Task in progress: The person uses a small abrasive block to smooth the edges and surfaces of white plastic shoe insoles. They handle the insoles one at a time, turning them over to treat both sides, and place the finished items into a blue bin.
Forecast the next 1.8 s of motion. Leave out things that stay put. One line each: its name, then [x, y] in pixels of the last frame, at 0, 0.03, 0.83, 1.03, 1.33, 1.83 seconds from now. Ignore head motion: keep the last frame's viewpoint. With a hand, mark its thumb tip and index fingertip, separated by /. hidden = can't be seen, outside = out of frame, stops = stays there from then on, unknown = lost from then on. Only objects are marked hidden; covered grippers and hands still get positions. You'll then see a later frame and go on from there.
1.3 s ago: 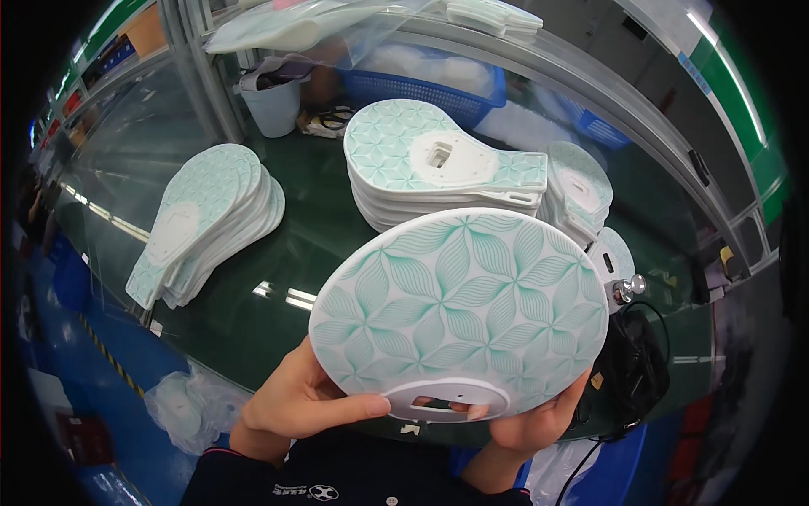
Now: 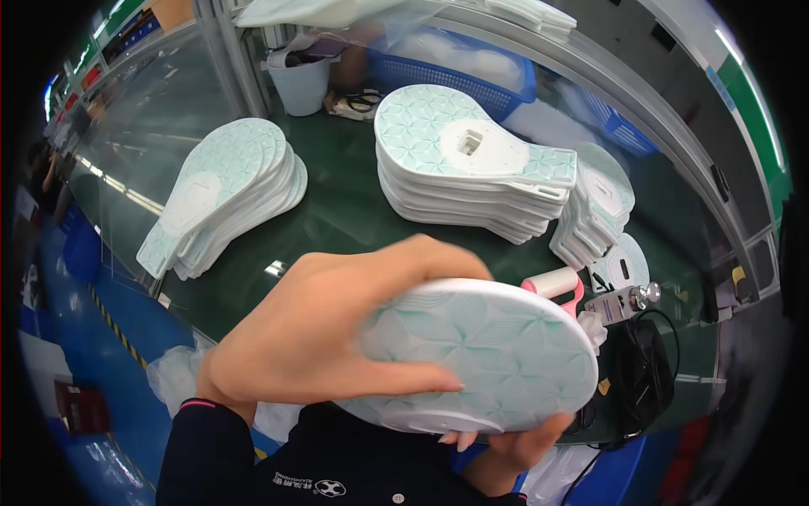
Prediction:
white plastic paddle-shaped panel with teal leaf pattern: [465, 358] [465, 359] [449, 393] [449, 389] [434, 364] [429, 353]
left hand: [441, 388]/[455, 264] [446, 385]/[459, 281] [443, 297]/[447, 349] [452, 337]/[462, 333] [356, 311]/[374, 305] [368, 298]/[380, 297]
right hand: [578, 413]/[551, 336] [571, 417]/[548, 337] [534, 423]/[526, 346] [542, 405]/[528, 338] [534, 378]/[537, 360] [579, 379]/[589, 378]

